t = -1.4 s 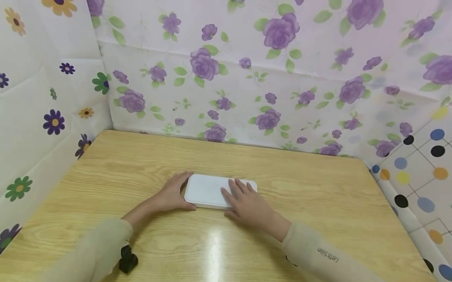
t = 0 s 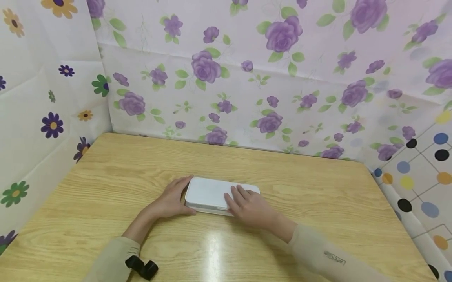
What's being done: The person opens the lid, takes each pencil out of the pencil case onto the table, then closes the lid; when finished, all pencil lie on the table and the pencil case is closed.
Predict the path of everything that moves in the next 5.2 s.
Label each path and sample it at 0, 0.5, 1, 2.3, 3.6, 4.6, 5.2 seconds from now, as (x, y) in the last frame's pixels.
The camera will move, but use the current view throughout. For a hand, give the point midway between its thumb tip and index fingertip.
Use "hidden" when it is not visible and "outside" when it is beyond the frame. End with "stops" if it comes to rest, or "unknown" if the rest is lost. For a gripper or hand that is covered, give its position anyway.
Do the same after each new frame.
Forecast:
white pencil case lid: (222, 193) (222, 190) (223, 182) (227, 168) stops
right hand: (224, 199) (242, 199) (247, 185) (256, 161) (254, 161) (243, 182) (233, 190)

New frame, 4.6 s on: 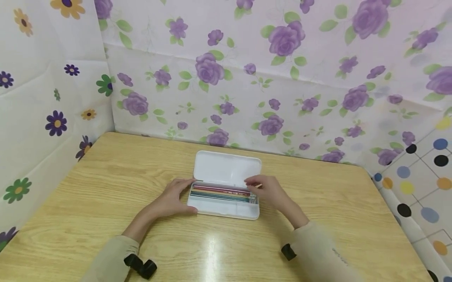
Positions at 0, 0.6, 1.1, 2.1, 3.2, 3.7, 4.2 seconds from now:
red pencil: (224, 190) (224, 190) (223, 190) (223, 191) (237, 166) (261, 164) (276, 174)
right hand: (244, 184) (234, 191) (231, 191) (231, 190) (242, 176) (259, 171) (272, 178)

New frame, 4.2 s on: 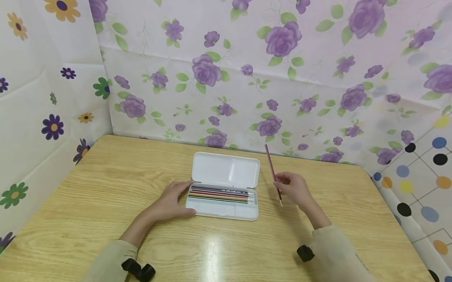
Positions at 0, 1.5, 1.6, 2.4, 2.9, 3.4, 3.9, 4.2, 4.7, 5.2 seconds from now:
red pencil: (273, 175) (271, 185) stops
red striped pencil: hidden hidden hidden hidden (220, 193) (220, 193) (220, 193) (221, 193) (222, 183) (236, 173)
right hand: (270, 179) (271, 186) (272, 184) (246, 186) (230, 195) (228, 196) (229, 197) (229, 196) (230, 190) (242, 182)

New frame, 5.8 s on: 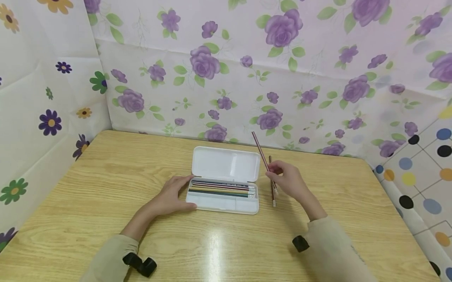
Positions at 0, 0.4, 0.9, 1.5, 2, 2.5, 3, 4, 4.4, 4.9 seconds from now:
red striped pencil: (265, 162) (277, 168) (286, 180) (282, 182) stops
right hand: (263, 171) (274, 175) (280, 184) (277, 186) (278, 184) (280, 176) (257, 177) (226, 189) stops

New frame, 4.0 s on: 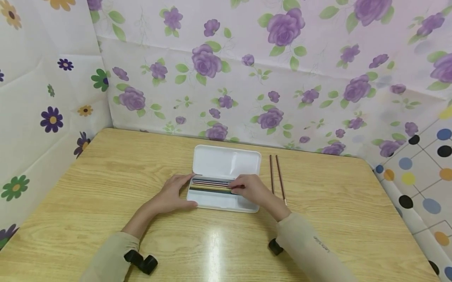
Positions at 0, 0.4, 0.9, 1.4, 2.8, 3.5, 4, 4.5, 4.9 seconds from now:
yellow pencil: (220, 189) (220, 189) (222, 186) (225, 176) (287, 166) (293, 181) (292, 182) (291, 182) (288, 178)
right hand: (227, 188) (227, 188) (228, 187) (231, 179) (282, 170) (286, 181) (284, 182) (283, 182) (286, 174)

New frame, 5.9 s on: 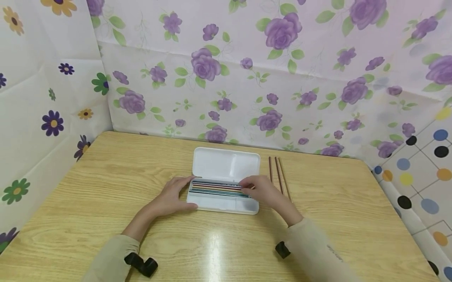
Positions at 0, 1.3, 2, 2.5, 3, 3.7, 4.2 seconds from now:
dark green pencil: (220, 193) (220, 193) (220, 193) (224, 181) (235, 171) (260, 161) (282, 163)
right hand: (237, 187) (231, 193) (231, 194) (235, 186) (243, 180) (263, 171) (280, 172)

